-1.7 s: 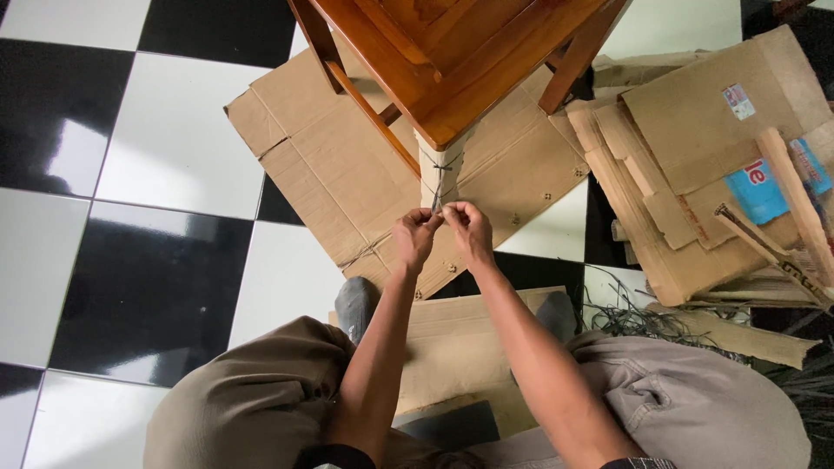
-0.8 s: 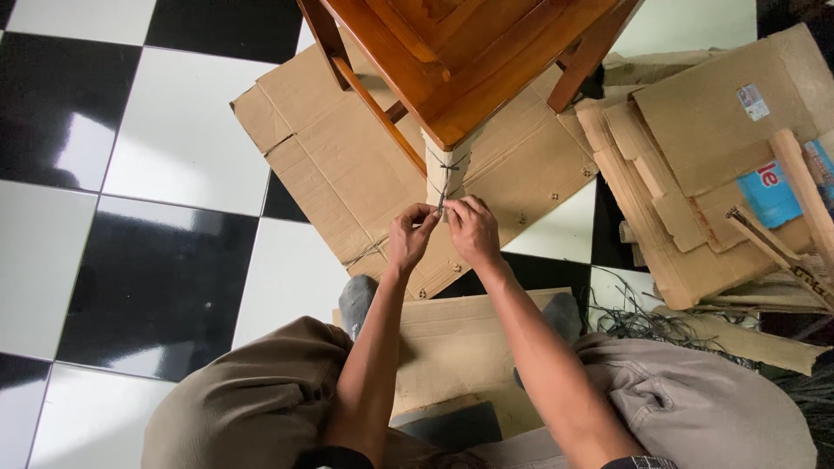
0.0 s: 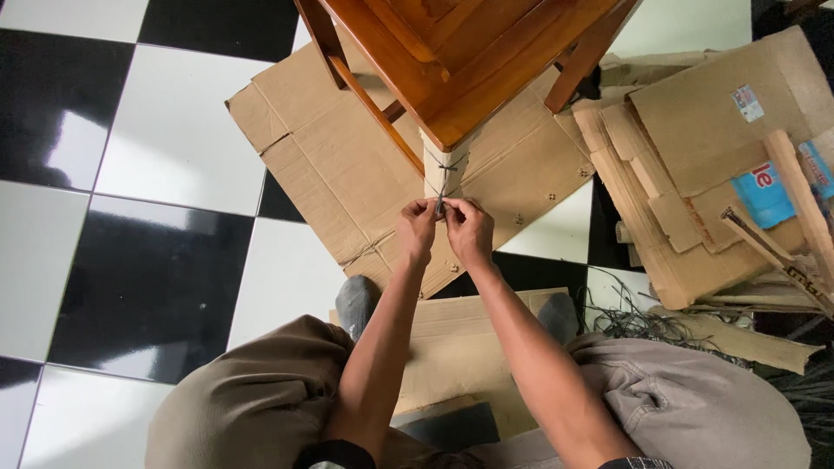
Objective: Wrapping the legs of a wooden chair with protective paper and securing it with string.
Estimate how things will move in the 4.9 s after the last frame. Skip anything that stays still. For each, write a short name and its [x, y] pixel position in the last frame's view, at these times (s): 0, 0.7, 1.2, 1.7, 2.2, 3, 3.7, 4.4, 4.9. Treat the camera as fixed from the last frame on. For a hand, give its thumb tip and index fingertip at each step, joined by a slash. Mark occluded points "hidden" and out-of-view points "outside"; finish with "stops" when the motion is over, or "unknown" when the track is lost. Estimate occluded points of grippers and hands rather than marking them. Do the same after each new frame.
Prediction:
left hand: [438, 199]/[438, 203] [437, 201]/[441, 204] [442, 209]/[442, 204] [438, 211]/[435, 199] [437, 209]/[439, 204] [431, 197]/[430, 198] [445, 198]/[444, 202] [443, 196]/[444, 200] [431, 191]/[426, 190]
right hand: [447, 209]/[442, 202] [450, 210]/[443, 202] [446, 207]/[445, 201] [446, 207]/[447, 204] [449, 208]/[446, 205] [456, 202]/[465, 201] [452, 210]/[452, 209] [448, 217]/[449, 219] [456, 223]/[459, 228]

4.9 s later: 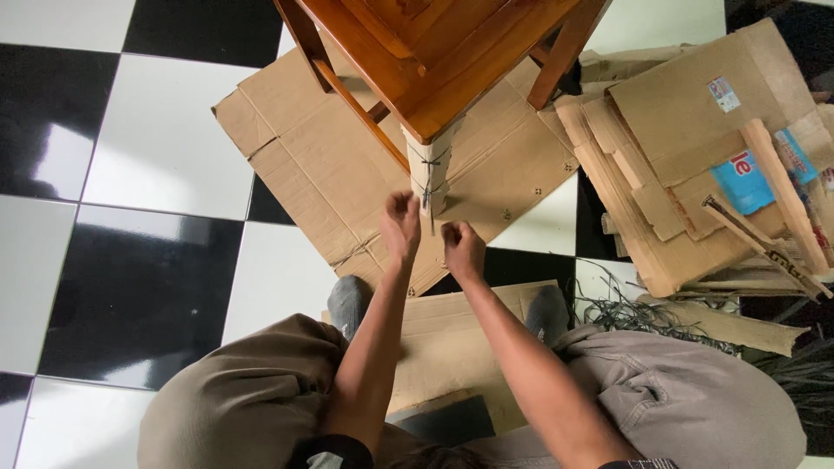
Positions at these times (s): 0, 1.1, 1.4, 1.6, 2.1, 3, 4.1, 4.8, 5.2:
black string: hidden hidden hidden hidden hidden hidden [449, 254] [439, 263] [423, 255]
left hand: [417, 197]/[413, 196] [438, 196]/[410, 189] [454, 230]/[436, 230] [481, 248]/[470, 246] [534, 273]/[521, 271] [526, 281]/[518, 279] [451, 252]/[450, 253] [432, 255]/[431, 261] [406, 242]/[405, 248]
right hand: [444, 228]/[447, 232] [489, 227]/[490, 227] [540, 234]/[538, 235] [571, 253]/[571, 254] [632, 309]/[628, 306] [615, 290]/[613, 285] [453, 268]/[452, 263] [453, 277]/[453, 278] [463, 280]/[464, 284]

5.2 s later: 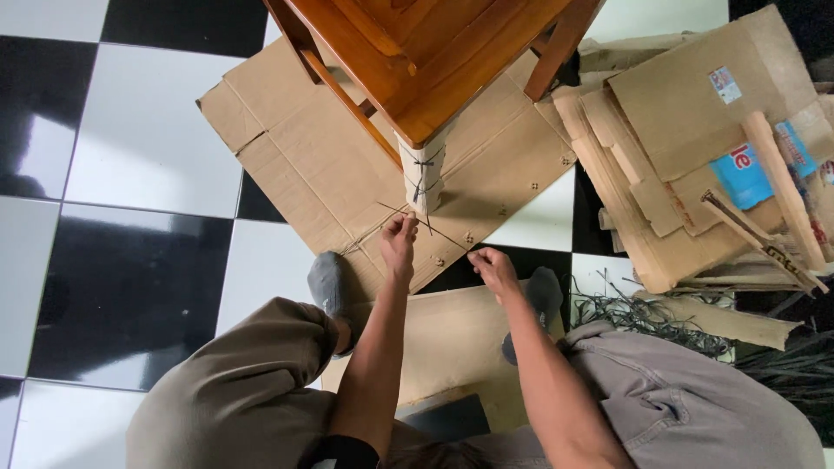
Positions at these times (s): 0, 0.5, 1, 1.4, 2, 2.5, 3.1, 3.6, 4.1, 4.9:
black string: [430, 228] [437, 238] [458, 213] [447, 190] [437, 204] [436, 215] [435, 223] [433, 215] stops
left hand: [414, 214]/[413, 220] [420, 202]/[420, 206] [434, 202]/[432, 199] [408, 180]/[412, 177] [402, 194]/[406, 186] [422, 214]/[422, 216] [434, 219]/[433, 219] [435, 220]/[434, 221] [431, 223]/[428, 218] [431, 210]/[431, 215]
right hand: [470, 254]/[471, 258] [507, 238]/[511, 234] [473, 218]/[476, 231] [479, 181]/[475, 187] [446, 186]/[445, 187] [454, 216]/[453, 221] [430, 237]/[428, 239] [430, 211]/[433, 210] [442, 217]/[442, 216] [441, 218]/[440, 215]

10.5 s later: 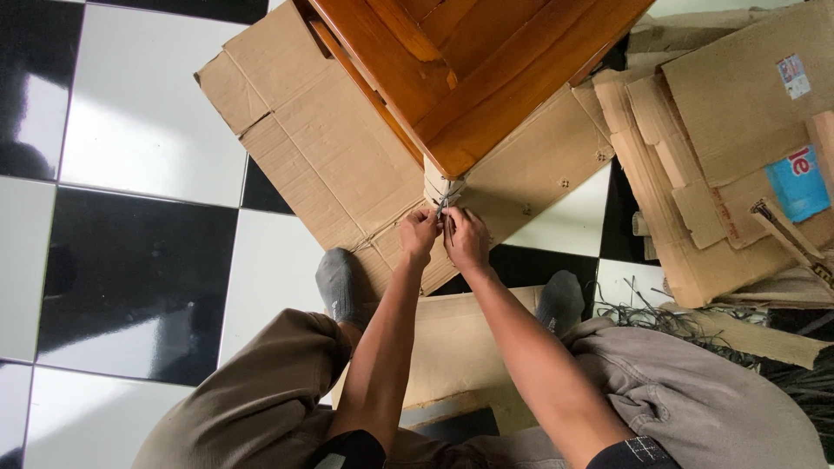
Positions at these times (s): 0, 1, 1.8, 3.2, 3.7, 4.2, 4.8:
wooden chair: [464, 63] [464, 63] [464, 63] [464, 63] [481, 6] [475, 7] outside
black string: [440, 214] [440, 213] [443, 211] [437, 234] stops
left hand: [433, 212]/[436, 216] [438, 218]/[437, 215] [432, 205]/[432, 204] [330, 61]/[328, 56] outside outside outside
right hand: [448, 218]/[442, 214] [446, 217]/[444, 214] [454, 218]/[455, 219] [568, 84]/[596, 41] [492, 91]/[583, 60] [481, 111]/[586, 74] [490, 53]/[598, 15]

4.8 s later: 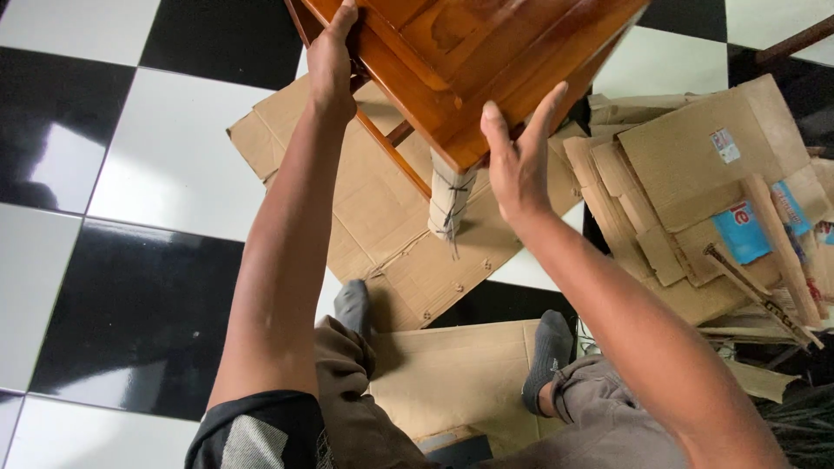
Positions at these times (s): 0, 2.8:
wooden chair: [472, 63] [358, 75]
right hand: [493, 107]/[560, 88] outside/[728, 28]

